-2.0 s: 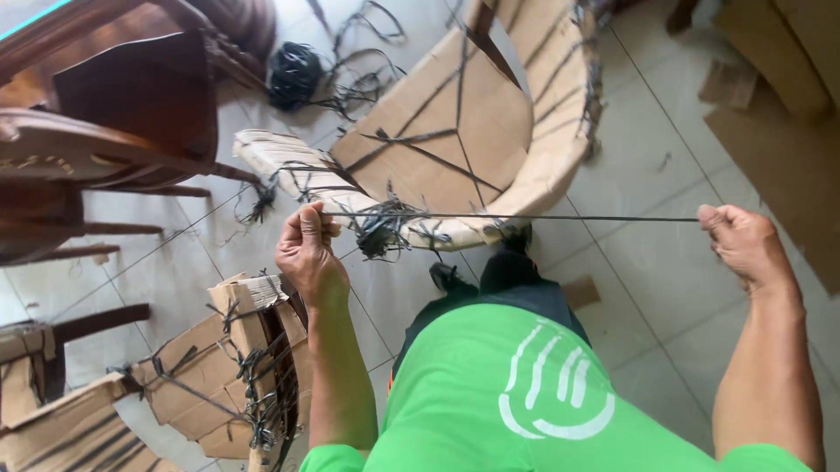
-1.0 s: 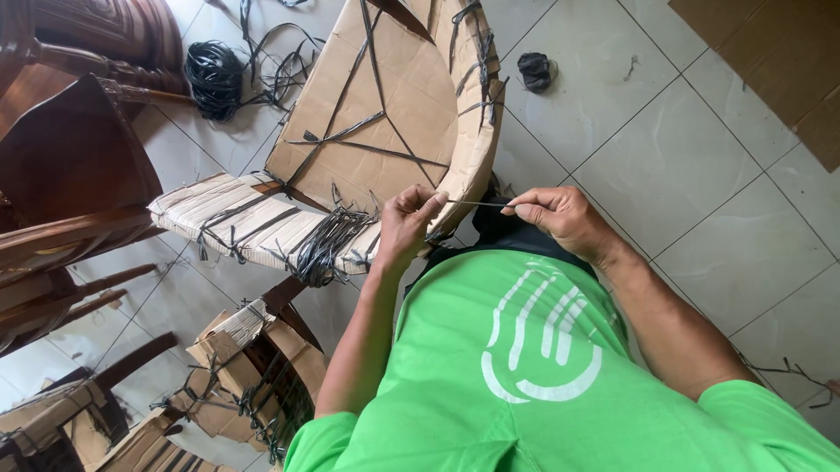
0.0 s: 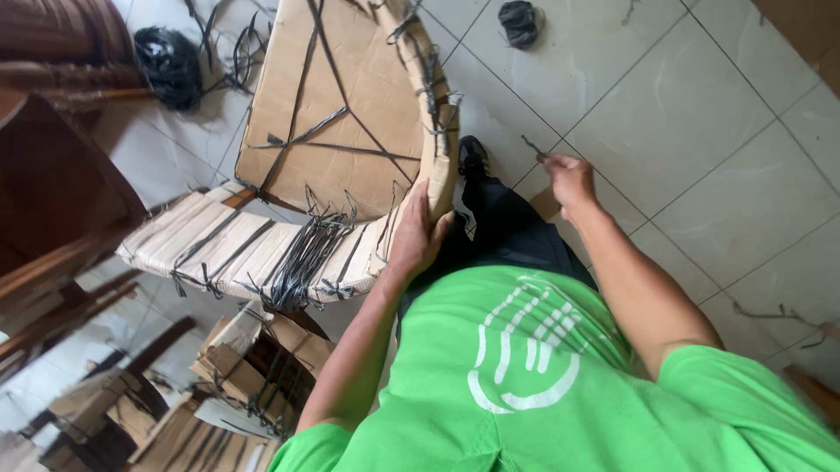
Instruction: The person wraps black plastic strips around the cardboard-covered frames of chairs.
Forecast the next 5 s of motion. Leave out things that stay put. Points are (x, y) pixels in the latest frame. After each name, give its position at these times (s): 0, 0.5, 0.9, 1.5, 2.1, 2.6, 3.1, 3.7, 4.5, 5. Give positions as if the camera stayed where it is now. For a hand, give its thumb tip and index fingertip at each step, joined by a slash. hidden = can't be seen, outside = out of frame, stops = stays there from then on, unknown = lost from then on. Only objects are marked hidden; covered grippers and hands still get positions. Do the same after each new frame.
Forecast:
black plastic strip: (535, 149) (488, 133) (461, 124) (396, 125) (408, 150) (455, 151) (446, 150) (458, 149) (477, 152) (480, 152)
left hand: (452, 214)/(427, 175) (469, 152)/(466, 151) (458, 128)/(466, 133) (318, 137)/(332, 138) (375, 146)/(381, 146) (452, 154)/(454, 146) (452, 153)/(457, 159) (452, 152)/(452, 162) (466, 144)/(470, 157) (467, 147)/(470, 153)
right hand: (547, 162)/(543, 154) (500, 147)/(496, 148) (505, 153)/(504, 157) (512, 123)/(513, 134) (498, 143)/(503, 148) (459, 153)/(465, 150) (456, 161)/(440, 144) (471, 148)/(481, 155) (490, 148)/(496, 155) (487, 157)/(496, 145)

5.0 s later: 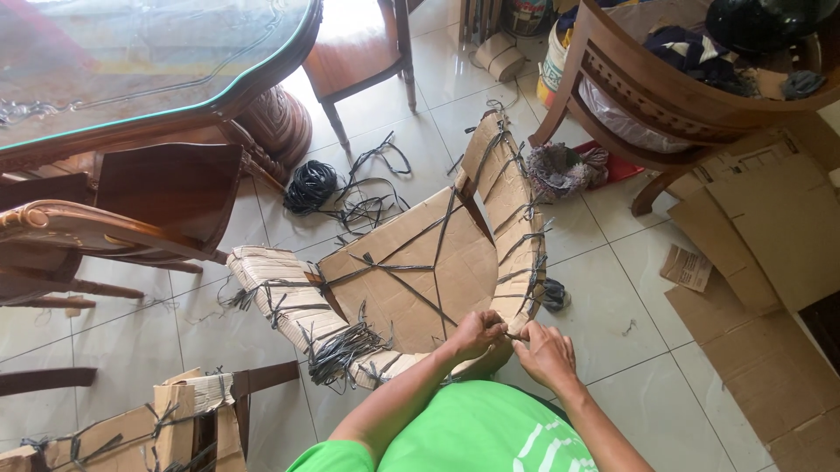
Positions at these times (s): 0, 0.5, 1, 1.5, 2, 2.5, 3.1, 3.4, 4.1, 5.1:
black plastic strip: (513, 337) (511, 326) (508, 326) (501, 329) (492, 330) (504, 306) (496, 307) (495, 308) (510, 312) (510, 292)
left hand: (506, 327)/(504, 333) (510, 325)/(509, 328) (508, 323)/(505, 325) (501, 316)/(500, 323) (490, 309)/(490, 307) (475, 317)/(477, 314) (499, 311)/(496, 311) (488, 313)/(482, 315) (491, 307)/(487, 312) (516, 310)/(515, 307)
right hand: (517, 344)/(527, 340) (514, 336)/(504, 331) (509, 328)/(510, 333) (506, 337)/(507, 327) (502, 337)/(501, 336) (522, 309)/(524, 311) (500, 311)/(499, 307) (513, 315)/(513, 315) (535, 327)/(535, 334) (520, 273)/(509, 283)

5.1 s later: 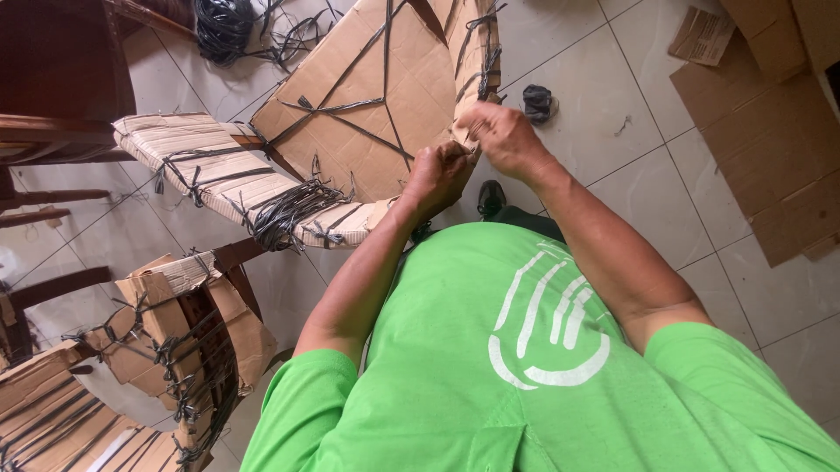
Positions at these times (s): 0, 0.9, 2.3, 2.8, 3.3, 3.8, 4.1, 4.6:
black plastic strip: (459, 142) (452, 142) (465, 155) (464, 150) (466, 150) (466, 157) (442, 144) (442, 144)
left hand: (472, 162)/(472, 159) (462, 145)/(455, 137) (467, 163)/(453, 134) (463, 160)/(462, 158) (467, 157)/(459, 163) (455, 160)/(444, 163) (391, 202)/(386, 192) (257, 241)/(272, 251)
right hand: (464, 115)/(454, 131) (468, 156)/(472, 153) (468, 157)/(468, 156) (473, 155)/(470, 157) (472, 155)/(472, 154) (487, 154)/(491, 157) (575, 213)/(581, 219) (523, 197)/(523, 196)

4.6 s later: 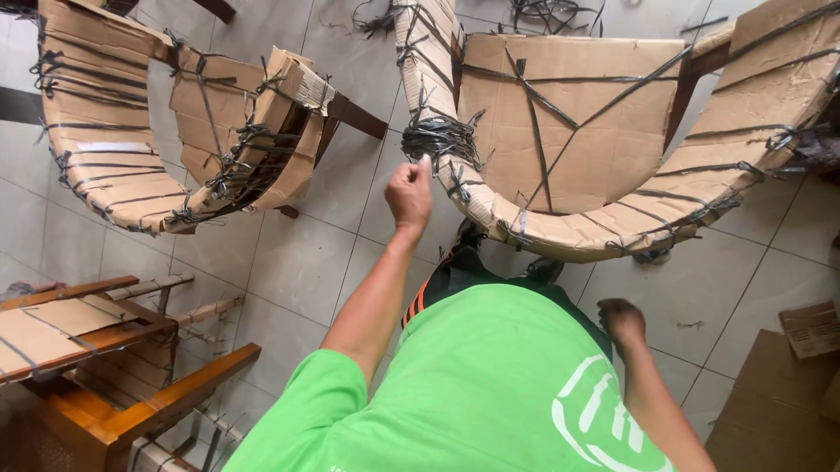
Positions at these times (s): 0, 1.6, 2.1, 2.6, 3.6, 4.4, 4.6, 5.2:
black plastic strip: hidden (397, 56) (386, 55) (369, 52) (462, 119) (482, 199) (413, 262) (456, 293)
left hand: (425, 161)/(424, 177) outside unknown
right hand: (604, 307)/(602, 306) (582, 293)/(579, 290) (584, 293)/(582, 296) (605, 225)/(604, 235) (684, 128)/(668, 136) (822, 198)/(819, 177) (719, 258)/(723, 256) (615, 296)/(620, 281)

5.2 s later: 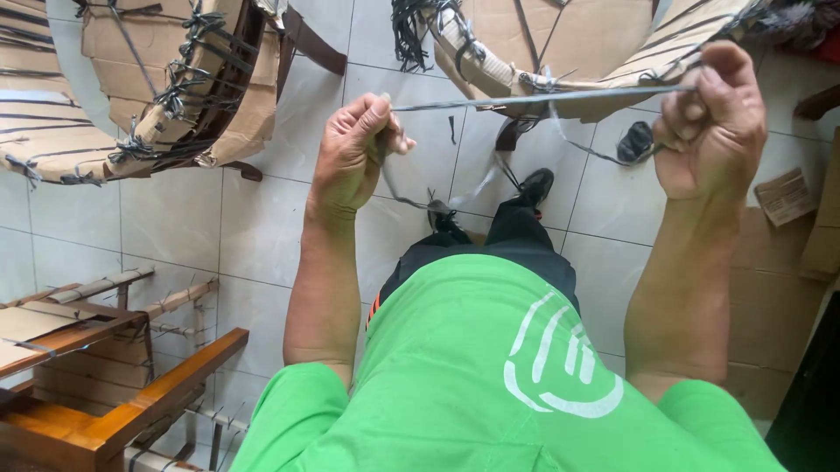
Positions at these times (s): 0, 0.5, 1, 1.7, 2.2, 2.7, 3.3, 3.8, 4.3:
black plastic strip: (525, 100) (486, 146) (483, 186) (478, 169) (498, 150) (497, 140) (587, 165) (592, 192) hidden
left hand: (380, 103)/(388, 124) (323, 111)/(326, 122) (460, 175)/(467, 160) (449, 143)/(460, 124) (478, 127)/(485, 88) (477, 110)/(480, 74) (502, 31)/(500, 16) outside (550, 28)/(536, 39)
right hand: (707, 68)/(715, 45) (656, 168)/(657, 158) (597, 192)/(618, 160) (502, 178)/(500, 186) (521, 171)/(519, 173) (521, 167)/(516, 157) (608, 186)/(602, 184) (605, 182)/(601, 185) (558, 172)/(560, 179)

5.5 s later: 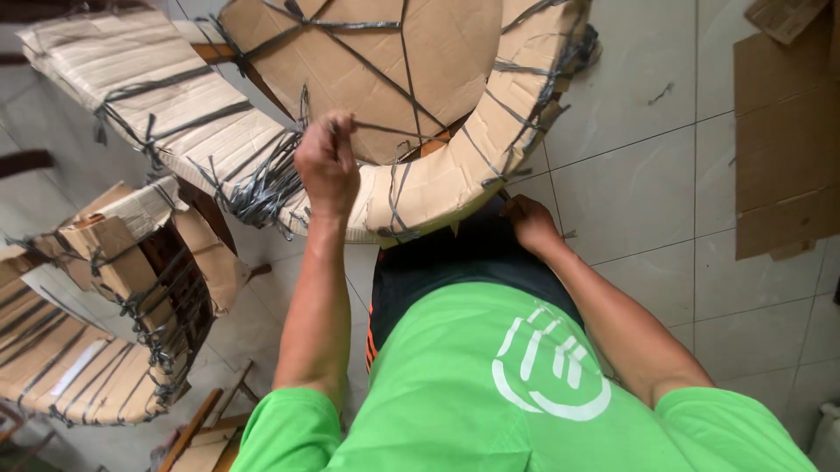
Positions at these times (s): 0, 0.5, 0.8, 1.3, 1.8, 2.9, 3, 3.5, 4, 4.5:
black plastic strip: (409, 134) (495, 205) (501, 214) (496, 208) (502, 201) (484, 201) (486, 196) (503, 206) stops
left hand: (345, 118)/(355, 130) (482, 209)/(482, 200) (488, 217)/(504, 201) (491, 221)/(490, 219) (486, 203)/(491, 206) (489, 193)/(475, 202) (492, 192)/(477, 202) (498, 214)/(494, 216) (498, 204)/(489, 217) (498, 194)/(490, 207)
right hand: (501, 203)/(500, 206) (510, 208)/(511, 212) (503, 227)/(505, 228) (503, 225)/(504, 218) (520, 206)/(525, 215) (485, 213)/(495, 206) (483, 214)/(491, 211) (502, 221)/(504, 214) (500, 222)/(505, 211) (497, 229)/(496, 221)

